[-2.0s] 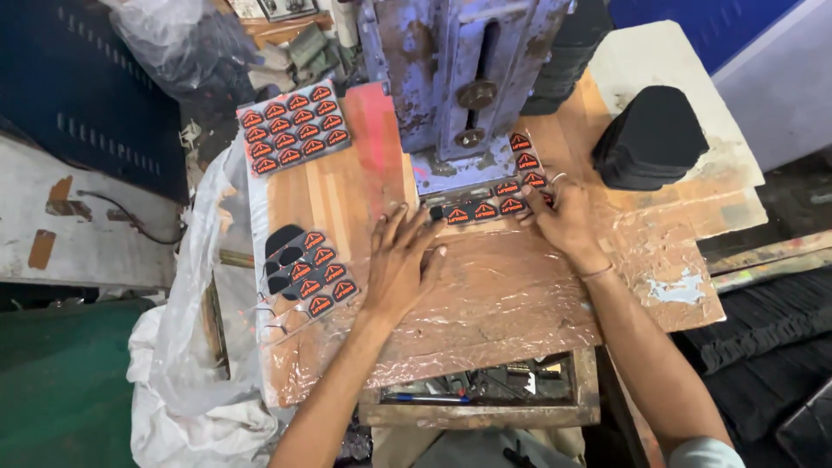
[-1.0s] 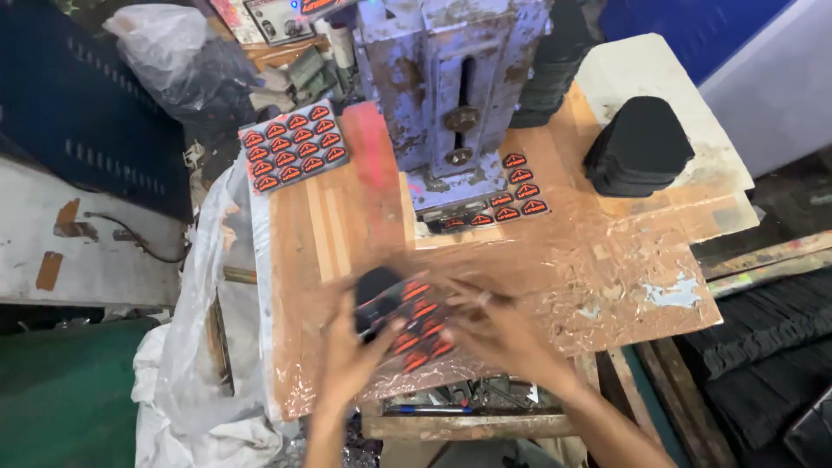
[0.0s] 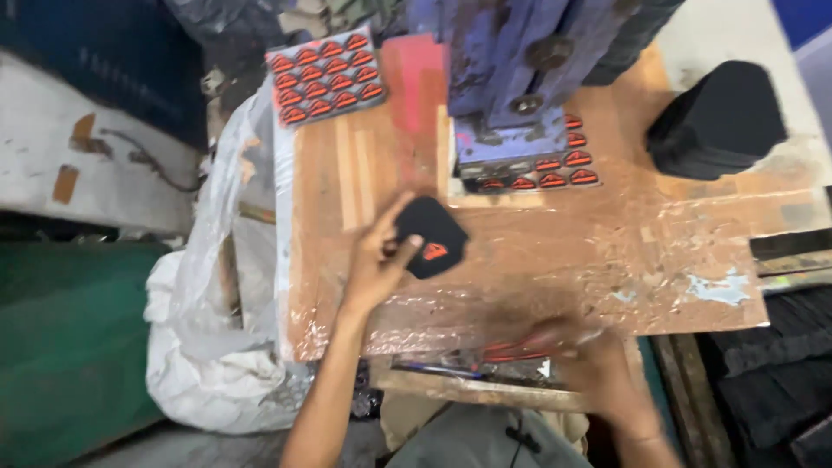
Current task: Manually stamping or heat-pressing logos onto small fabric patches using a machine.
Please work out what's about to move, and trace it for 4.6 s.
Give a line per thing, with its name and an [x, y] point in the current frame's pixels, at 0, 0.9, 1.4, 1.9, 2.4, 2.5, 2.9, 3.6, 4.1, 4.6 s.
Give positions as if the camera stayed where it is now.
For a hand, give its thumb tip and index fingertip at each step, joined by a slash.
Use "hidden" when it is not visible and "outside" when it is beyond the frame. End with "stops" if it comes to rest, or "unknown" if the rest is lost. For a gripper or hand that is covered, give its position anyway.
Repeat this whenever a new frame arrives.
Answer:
clear logo sheet, about half used: [514, 352] [682, 254] [682, 254] [682, 254] [682, 254] [682, 254] [644, 279] [484, 181] stops
clear logo sheet, nearly full: [543, 166] [540, 173] [395, 244] [331, 242] stops
black fabric patch: [487, 185] [470, 177] [339, 241] [281, 242] stops
left hand: [413, 243]/[399, 198] [483, 181]/[470, 143] [352, 258]/[343, 245] [465, 214]/[449, 167] [475, 226]/[464, 184] [474, 226]/[464, 185] [469, 230]/[468, 194] [468, 227]/[462, 189] [467, 226]/[463, 185] [416, 239]/[393, 201]
right hand: [559, 351]/[554, 339] [739, 218]/[801, 171] [686, 209]/[689, 199] [496, 236]/[508, 180] [529, 242]/[533, 211] [559, 248]/[568, 225] [673, 289]/[669, 272] [524, 181]/[529, 163] [524, 177]/[529, 178] [543, 231]/[548, 225]

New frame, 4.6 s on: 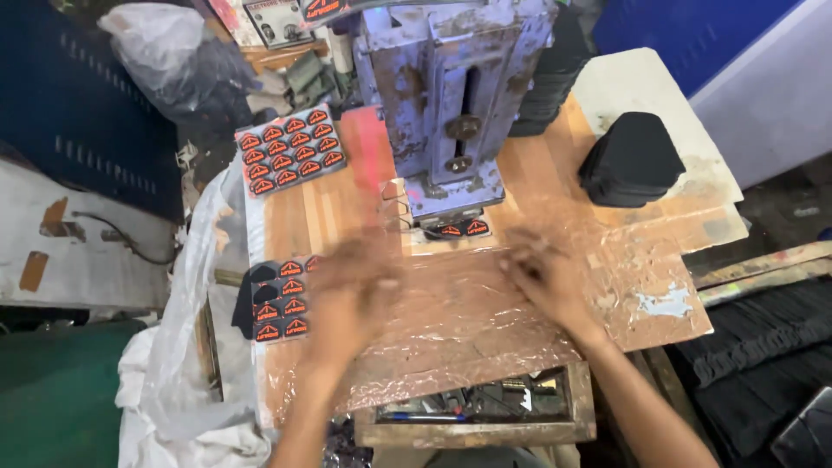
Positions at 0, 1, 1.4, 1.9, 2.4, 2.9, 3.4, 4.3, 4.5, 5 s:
clear logo sheet, about half used: [445, 225] [445, 225] [445, 225] [445, 225] [440, 218] [302, 290] [293, 299] stops
clear logo sheet, nearly full: [287, 299] [456, 389] [605, 274] [606, 279] [625, 276] [625, 276] [625, 276] [700, 305] [570, 269] [504, 185]
black fabric patch: [256, 302] [392, 278] [188, 334] hidden hidden hidden hidden hidden hidden hidden
black fabric patch: [447, 230] [447, 230] [447, 230] [447, 230] [427, 219] [285, 291] [282, 300] stops
black fabric patch: hidden hidden hidden hidden [640, 147] [499, 272] [448, 216] [452, 224] stops
left hand: [387, 281]/[362, 247] [401, 293]/[375, 270] [216, 330]/[212, 321] [403, 233]/[354, 192] [427, 221]/[409, 189] [303, 315]/[234, 274] [442, 258]/[425, 215] [445, 264]/[435, 226] [444, 265]/[436, 227] [447, 263]/[429, 227]
right hand: [506, 260]/[509, 254] [474, 323]/[478, 304] [623, 278]/[646, 251] [639, 267]/[660, 244] [640, 195]/[644, 167] [539, 312]/[538, 280] [468, 265]/[469, 218] [707, 309]/[716, 306] [597, 280]/[605, 251] [515, 187]/[512, 172]

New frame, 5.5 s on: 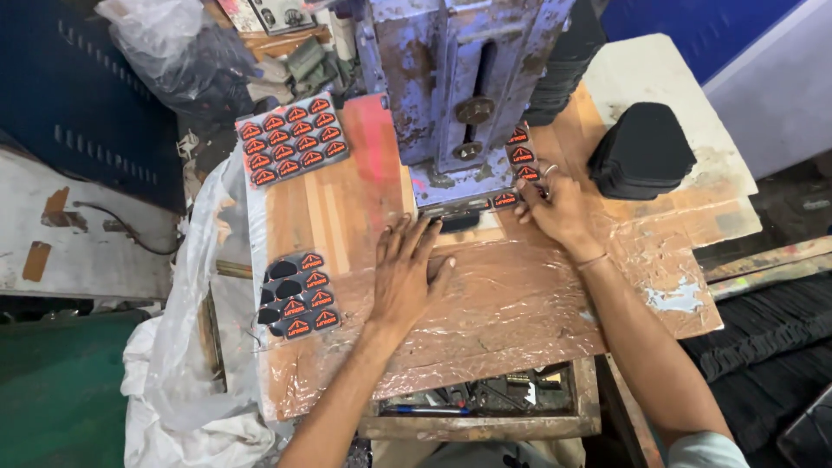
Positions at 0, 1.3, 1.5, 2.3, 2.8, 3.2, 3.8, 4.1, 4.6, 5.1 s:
clear logo sheet, about half used: [296, 296] [425, 290] [441, 350] [588, 293] [615, 268] [634, 267] [634, 267] [634, 267] [634, 267] [539, 261]
clear logo sheet, nearly full: [514, 185] [515, 190] [515, 190] [515, 190] [515, 190] [473, 210] [331, 267] [317, 274] stops
black fabric patch: [286, 298] [408, 283] [419, 287] [230, 316] hidden hidden hidden hidden hidden hidden
black fabric patch: [459, 221] [459, 221] [459, 221] [459, 221] [459, 221] [427, 221] [270, 299] stops
black fabric patch: hidden hidden hidden hidden hidden [647, 149] [463, 247] [453, 217] stops
left hand: [451, 261]/[435, 222] [426, 300]/[409, 269] [419, 292]/[397, 264] [232, 308]/[209, 295] [395, 228]/[353, 184] [439, 236]/[420, 191] [350, 280]/[306, 248] [447, 257]/[429, 212] [451, 259]/[438, 220] [449, 266]/[436, 225]
right hand: [518, 183]/[518, 175] [452, 304]/[452, 290] [462, 325]/[454, 319] [617, 308]/[621, 315] [660, 269]/[668, 252] [659, 195]/[668, 156] [482, 327]/[488, 272] [477, 259]/[475, 212] [558, 276]/[585, 257] [568, 269]/[557, 264]

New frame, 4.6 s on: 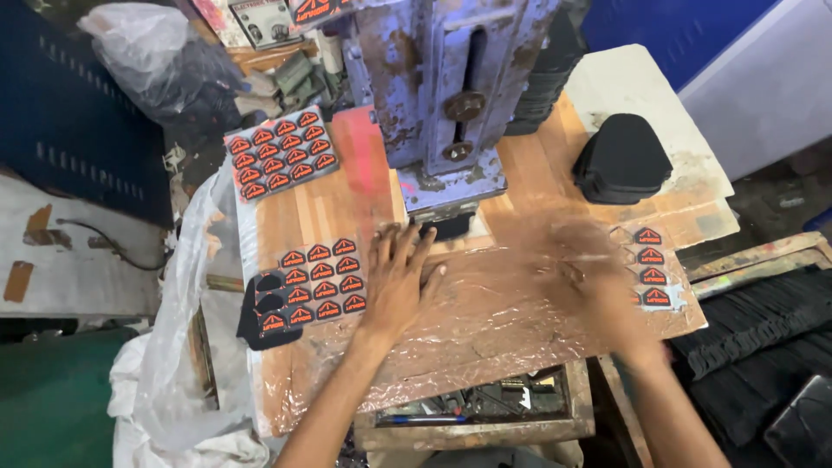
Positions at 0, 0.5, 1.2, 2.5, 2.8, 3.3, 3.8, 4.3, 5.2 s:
clear logo sheet, about half used: [633, 269] [529, 267] [440, 213] [397, 208] [397, 208] [397, 208] [397, 208] [369, 233] [319, 278]
clear logo sheet, nearly full: [309, 286] [309, 286] [309, 286] [311, 287] [325, 345] outside [596, 271] [596, 277] [622, 272]
black fabric patch: [269, 315] [269, 315] [269, 315] [269, 309] [294, 355] [409, 270] [284, 308] hidden hidden
black fabric patch: [449, 226] [449, 226] [449, 226] [449, 226] [449, 226] [449, 226] [449, 226] [449, 226] [316, 294]
left hand: [443, 266]/[429, 228] [441, 273]/[427, 233] [444, 268]/[419, 227] [300, 316]/[257, 296] [312, 371]/[293, 351] [414, 287]/[394, 265] [297, 327]/[238, 294] [384, 255]/[340, 212] [324, 321]/[258, 269]
right hand: [549, 280]/[574, 261] [558, 274]/[547, 269] [483, 200]/[491, 210] [532, 269]/[525, 246] [468, 343]/[464, 280] [472, 367]/[468, 347] [613, 286]/[644, 248] [626, 265]/[651, 235] [656, 174]/[653, 164]

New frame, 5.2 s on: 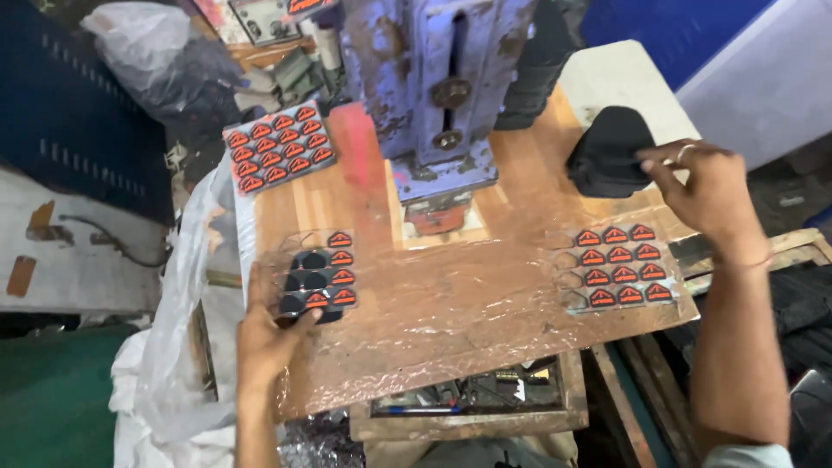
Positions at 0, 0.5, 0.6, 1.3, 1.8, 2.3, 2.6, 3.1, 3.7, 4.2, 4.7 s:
clear logo sheet, about half used: [313, 273] [282, 293] [282, 293] [282, 293] [282, 293] [282, 293] [282, 293] [282, 293] [246, 344] [398, 293] [399, 370]
clear logo sheet, nearly full: [614, 266] [614, 266] [614, 266] [614, 266] [655, 282] [459, 259] [460, 237] stops
black fabric patch: [309, 289] [279, 311] [279, 311] [279, 311] [279, 311] [279, 311] [279, 311] [279, 311] [234, 355] [413, 300] [399, 294]
black fabric patch: [619, 140] [437, 230] [430, 223] [439, 219] [433, 224] stops
left hand: [318, 316]/[253, 264] [390, 272]/[354, 225] [427, 260]/[401, 214] [437, 267]/[422, 226] [435, 270]/[420, 230] [427, 275]/[421, 229] [414, 266]/[414, 229] [414, 265]/[419, 232] [251, 357]/[231, 340] [382, 328]/[341, 289] [391, 260]/[398, 273]
right hand: [645, 171]/[642, 161] [459, 298]/[460, 243] [456, 273]/[456, 221] [461, 249]/[464, 220] [680, 282]/[699, 290] [491, 253]/[484, 234] [496, 228]/[495, 206] [496, 230]/[493, 212] [533, 298]/[531, 269] [446, 303]/[446, 296] [450, 389]/[445, 375]

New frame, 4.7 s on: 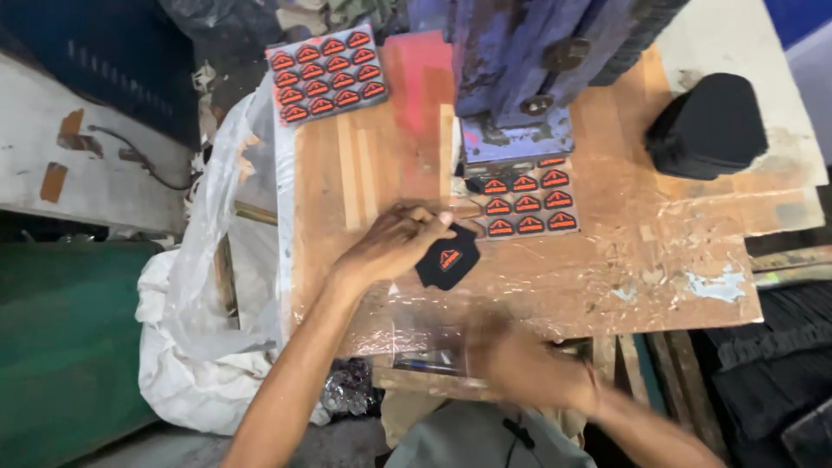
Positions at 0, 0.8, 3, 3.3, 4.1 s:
clear logo sheet, about half used: [435, 334] [663, 251] [711, 264] stops
black fabric patch: hidden hidden [717, 121] [713, 132] [502, 196]
left hand: [443, 221]/[443, 234] [313, 251]/[289, 215] unknown
right hand: [485, 360]/[480, 345] [676, 268]/[673, 259] [720, 173]/[721, 141] [718, 185]/[721, 152] [505, 267]/[522, 207]

